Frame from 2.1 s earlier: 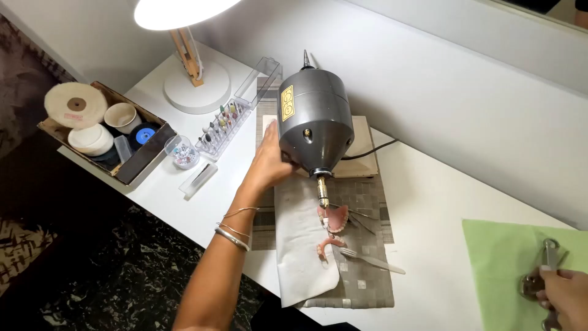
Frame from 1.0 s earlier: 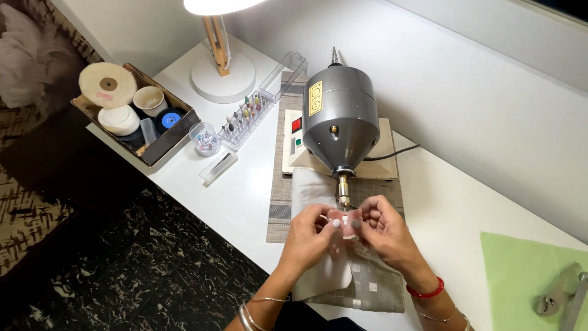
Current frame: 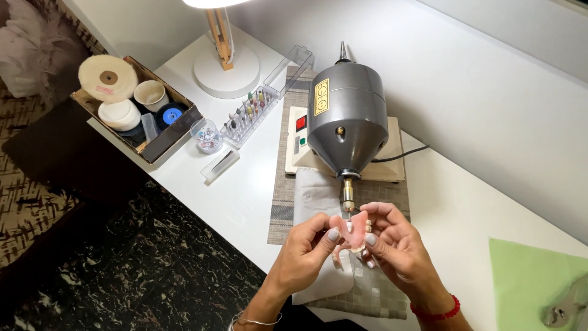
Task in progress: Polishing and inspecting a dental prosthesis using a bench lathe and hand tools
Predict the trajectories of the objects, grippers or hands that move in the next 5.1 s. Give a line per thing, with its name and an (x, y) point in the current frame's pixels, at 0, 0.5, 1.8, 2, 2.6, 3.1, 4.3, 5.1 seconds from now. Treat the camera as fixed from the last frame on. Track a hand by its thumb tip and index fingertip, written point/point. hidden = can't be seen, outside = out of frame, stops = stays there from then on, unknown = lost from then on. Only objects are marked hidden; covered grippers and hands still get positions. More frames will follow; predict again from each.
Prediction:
left hand: (340, 230)/(339, 241) (341, 233)/(344, 243) (342, 236)/(347, 244) (340, 236)/(348, 243) (341, 237)/(346, 244) (344, 233)/(349, 240) (341, 226)/(348, 232) (338, 221)/(344, 229)

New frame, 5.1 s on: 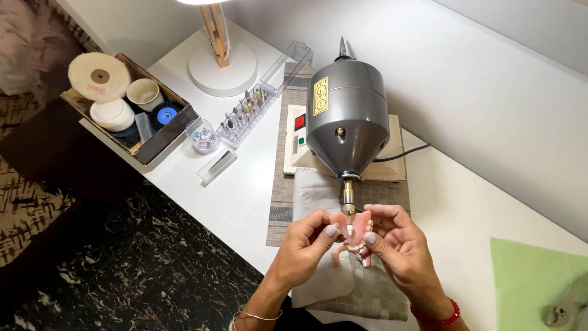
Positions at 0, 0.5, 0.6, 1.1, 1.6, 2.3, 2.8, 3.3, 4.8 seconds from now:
pink upper denture: (353, 231) (352, 233) (352, 232) (353, 238) (354, 231) (353, 229) (353, 231) (353, 228) (342, 246)
left hand: (337, 226)/(343, 234) (338, 229)/(343, 236) (338, 229)/(345, 233) (340, 237)/(345, 244) (339, 227)/(343, 236) (338, 225)/(344, 235) (339, 229)/(344, 235) (338, 224)/(343, 234) (331, 215)/(324, 244)
right hand: (366, 235)/(367, 212) (366, 237)/(365, 212) (367, 236)/(365, 213) (368, 241)/(364, 217) (369, 235)/(367, 213) (367, 234)/(365, 209) (367, 235)/(365, 212) (368, 232)/(364, 209) (348, 255)/(350, 236)

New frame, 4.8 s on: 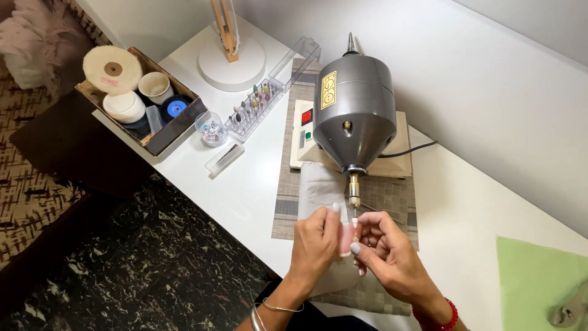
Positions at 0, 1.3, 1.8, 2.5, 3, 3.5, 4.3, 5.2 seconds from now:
pink upper denture: (346, 238) (357, 229) (359, 232) (361, 231) (361, 232) (360, 232) (347, 234) (353, 232)
left hand: (336, 207)/(329, 236) (339, 222)/(355, 230) (341, 227)/(354, 236) (340, 229)/(357, 239) (340, 230)/(357, 238) (340, 232)/(357, 241) (335, 230)/(343, 222) (341, 234)/(348, 223)
right hand: (352, 247)/(354, 228) (373, 230)/(367, 207) (377, 233)/(369, 213) (380, 230)/(369, 210) (380, 230)/(369, 209) (381, 232)/(369, 210) (360, 244)/(355, 225) (362, 243)/(358, 226)

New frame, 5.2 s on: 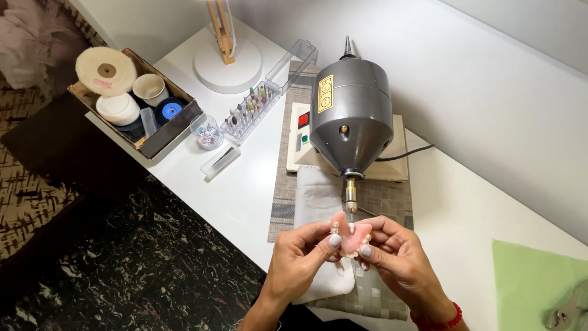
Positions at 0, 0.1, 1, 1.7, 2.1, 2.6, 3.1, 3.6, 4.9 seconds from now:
right hand: (359, 248)/(356, 231) (360, 244)/(356, 232) (355, 247)/(352, 236) (359, 247)/(355, 235) (359, 249)/(354, 238) (359, 243)/(354, 232) (359, 245)/(354, 234) (357, 250)/(354, 238) (352, 248)/(353, 242)

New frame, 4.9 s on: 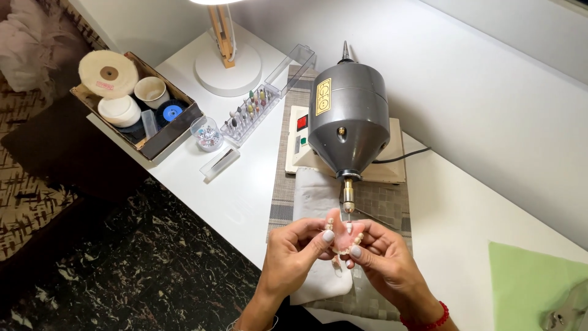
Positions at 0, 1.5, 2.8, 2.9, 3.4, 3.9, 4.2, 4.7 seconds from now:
pink upper denture: (345, 234) (350, 231) stops
right hand: (350, 247)/(351, 242) (359, 245)/(354, 226) (362, 238)/(360, 223) (364, 239)/(363, 221) (361, 239)/(360, 220) (366, 239)/(363, 217) (367, 240)/(363, 220) (364, 242)/(360, 224)

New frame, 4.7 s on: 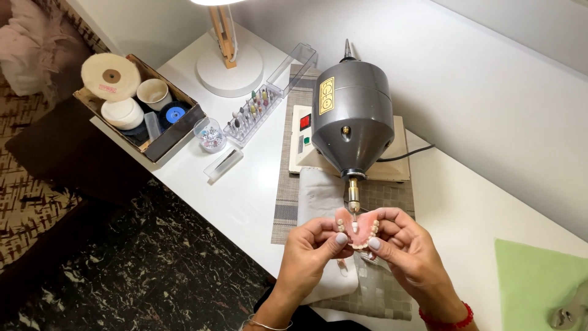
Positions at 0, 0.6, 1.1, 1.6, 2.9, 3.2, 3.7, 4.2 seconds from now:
pink upper denture: (357, 229) (345, 234) (351, 232) (353, 236) (355, 228) stops
left hand: (345, 236)/(346, 229) (347, 238)/(341, 229) (332, 219)/(347, 241) (345, 243)/(350, 230) (337, 222)/(342, 226) stops
right hand: (369, 240)/(365, 222) (355, 252)/(358, 232) (351, 240)/(354, 223) (371, 218)/(359, 237) (367, 238)/(356, 224) stops

